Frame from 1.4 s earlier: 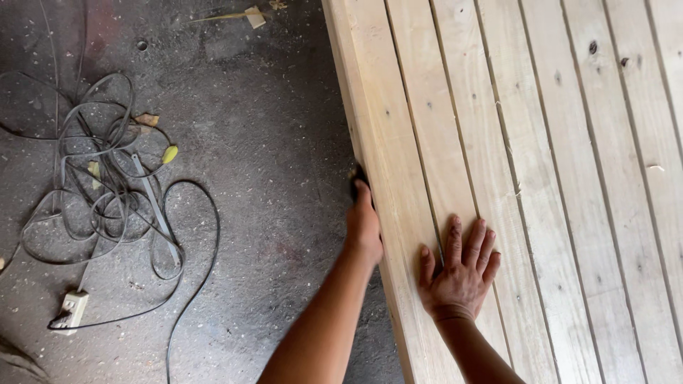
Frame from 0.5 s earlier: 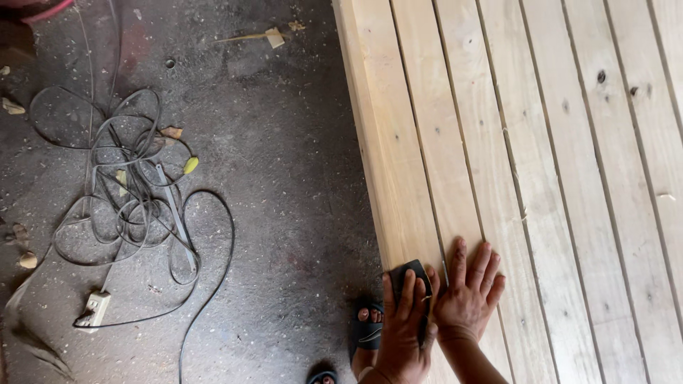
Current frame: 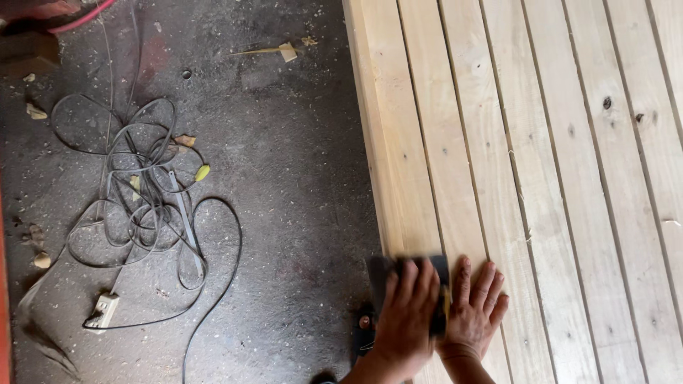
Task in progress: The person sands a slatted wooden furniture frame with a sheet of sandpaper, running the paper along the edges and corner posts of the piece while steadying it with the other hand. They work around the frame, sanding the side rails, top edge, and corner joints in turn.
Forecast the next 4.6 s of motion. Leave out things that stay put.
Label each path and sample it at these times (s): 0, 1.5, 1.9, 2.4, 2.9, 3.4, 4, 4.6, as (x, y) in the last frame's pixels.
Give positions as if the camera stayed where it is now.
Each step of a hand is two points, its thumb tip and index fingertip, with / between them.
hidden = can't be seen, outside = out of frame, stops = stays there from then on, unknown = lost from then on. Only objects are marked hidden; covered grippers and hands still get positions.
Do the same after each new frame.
dark folded sandpaper sheet: (408, 283) (383, 117) (395, 164) (392, 149) (387, 107) (378, 40) (375, 62) (363, 137)
left hand: (441, 296)/(432, 257) (405, 148)/(399, 109) (413, 193)/(408, 154) (406, 159)/(403, 126) (405, 114)/(396, 81) (392, 63)/(376, 15) (390, 97)/(375, 50) (368, 130)/(373, 142)
right hand: (441, 293)/(469, 257) (441, 280)/(469, 256) (441, 268)/(469, 242) (420, 117)/(440, 85) (410, 58)/(426, 27) (411, 48)/(428, 19) (412, 48)/(428, 20) (407, 54)/(423, 25)

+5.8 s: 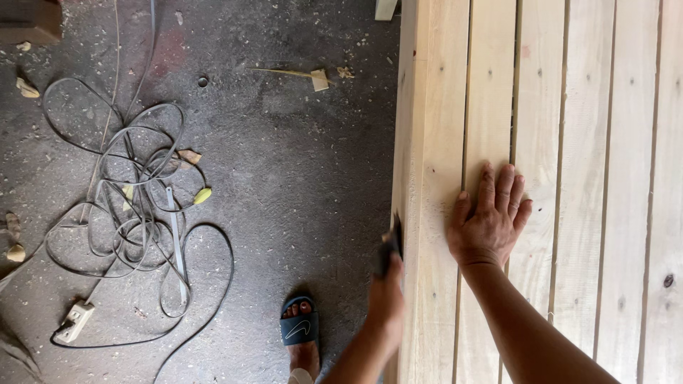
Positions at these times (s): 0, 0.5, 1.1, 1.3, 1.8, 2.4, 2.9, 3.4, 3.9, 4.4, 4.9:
dark folded sandpaper sheet: (390, 247) (385, 274) (377, 282) (386, 320) (387, 310) (390, 329) (391, 336) (393, 350) (380, 269) (377, 288) (374, 328)
left hand: (393, 258)/(398, 258) (389, 280)/(396, 279) (383, 299)/(395, 309) (385, 316)/(396, 317) (387, 309)/(396, 319) (392, 316)/(396, 329) (398, 333)/(403, 351) (394, 331)/(399, 337) (384, 284)/(394, 274) (385, 298)/(401, 301) (380, 329)/(399, 340)

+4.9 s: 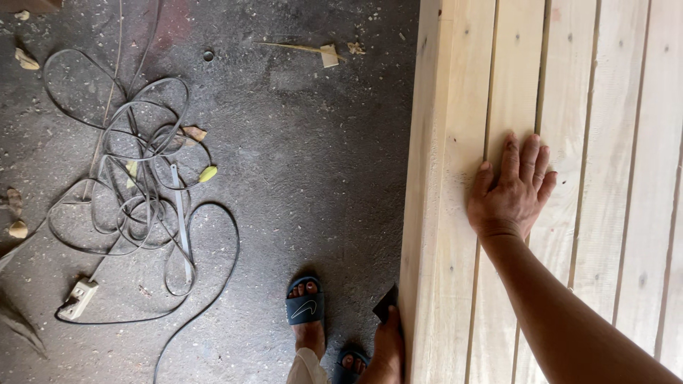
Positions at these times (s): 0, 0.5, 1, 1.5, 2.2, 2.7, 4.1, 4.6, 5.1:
dark folded sandpaper sheet: (386, 305) (392, 242) (399, 166) (407, 127) (448, 109) outside (465, 68) outside outside
left hand: (393, 305)/(411, 317) (398, 253)/(412, 258) (405, 170)/(422, 186) (416, 131)/(429, 138) (475, 134)/(486, 75) (487, 21)/outside (470, 98)/(471, 36) outside outside
right hand: (486, 165)/(515, 135) (487, 164)/(517, 134) (487, 161)/(516, 131) (489, 157)/(519, 125) (494, 150)/(526, 118) (499, 147)/(530, 114) (497, 144)/(529, 114) outside outside

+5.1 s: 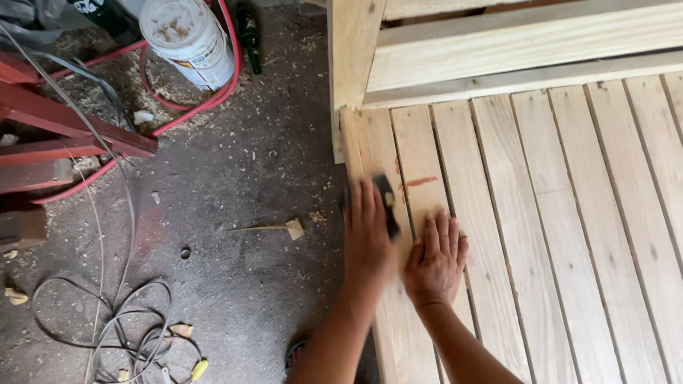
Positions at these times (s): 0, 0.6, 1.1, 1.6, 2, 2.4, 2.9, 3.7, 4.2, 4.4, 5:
dark folded sandpaper sheet: (374, 201) (372, 169) (370, 168) (359, 171) (391, 327) (386, 305) (363, 221) (372, 345) (371, 313) (357, 266) (341, 207)
left hand: (390, 224)/(374, 184) (382, 191)/(372, 149) (383, 194)/(365, 161) (375, 198)/(348, 170) (402, 332)/(374, 298) (395, 321)/(380, 283) (387, 264)/(364, 216) (380, 345)/(374, 320) (375, 318)/(391, 334) (362, 278)/(381, 287) (347, 213)/(366, 224)

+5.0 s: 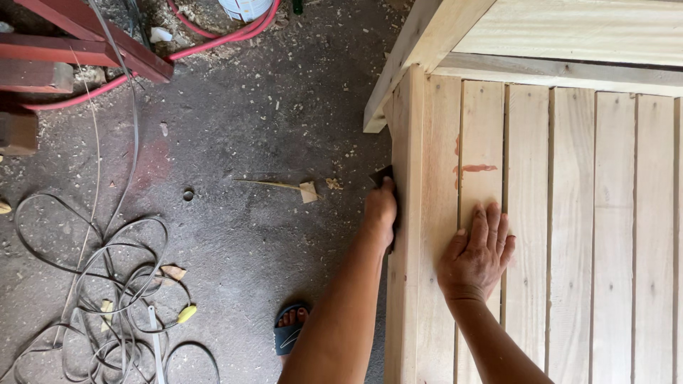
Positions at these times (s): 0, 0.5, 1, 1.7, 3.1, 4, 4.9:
dark folded sandpaper sheet: (382, 178) (387, 164) (387, 158) (385, 120) (402, 98) (425, 113) (389, 281)
left hand: (387, 186)/(405, 202) (391, 173)/(404, 188) (390, 163)/(397, 163) (390, 117)/(397, 125) (416, 111)/(415, 111) (437, 132)/(420, 104) (393, 274)/(392, 257)
right hand: (463, 231)/(481, 206) (434, 182)/(472, 160) (436, 179)/(474, 156) (436, 177)/(473, 154) (435, 178)/(472, 155) (444, 179)/(471, 159) (440, 181)/(469, 157)

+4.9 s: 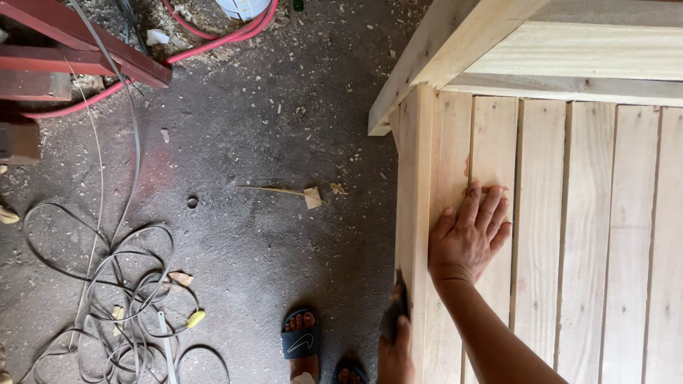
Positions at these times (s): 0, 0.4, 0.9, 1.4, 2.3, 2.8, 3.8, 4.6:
dark folded sandpaper sheet: (396, 306) (386, 269) (390, 264) (396, 215) (417, 245) (437, 188) (432, 160) outside
left hand: (400, 301)/(399, 279) (387, 262)/(397, 256) (394, 266)/(404, 261) (403, 233)/(414, 237) (427, 250)/(412, 218) (455, 210)/(455, 180) (435, 189)/(451, 162) outside
right hand: (449, 207)/(480, 182) (449, 207)/(479, 182) (450, 207)/(481, 181) (451, 208)/(481, 184) (452, 206)/(482, 181) (453, 208)/(483, 177) (471, 186)/(500, 159) (478, 115)/(528, 86)

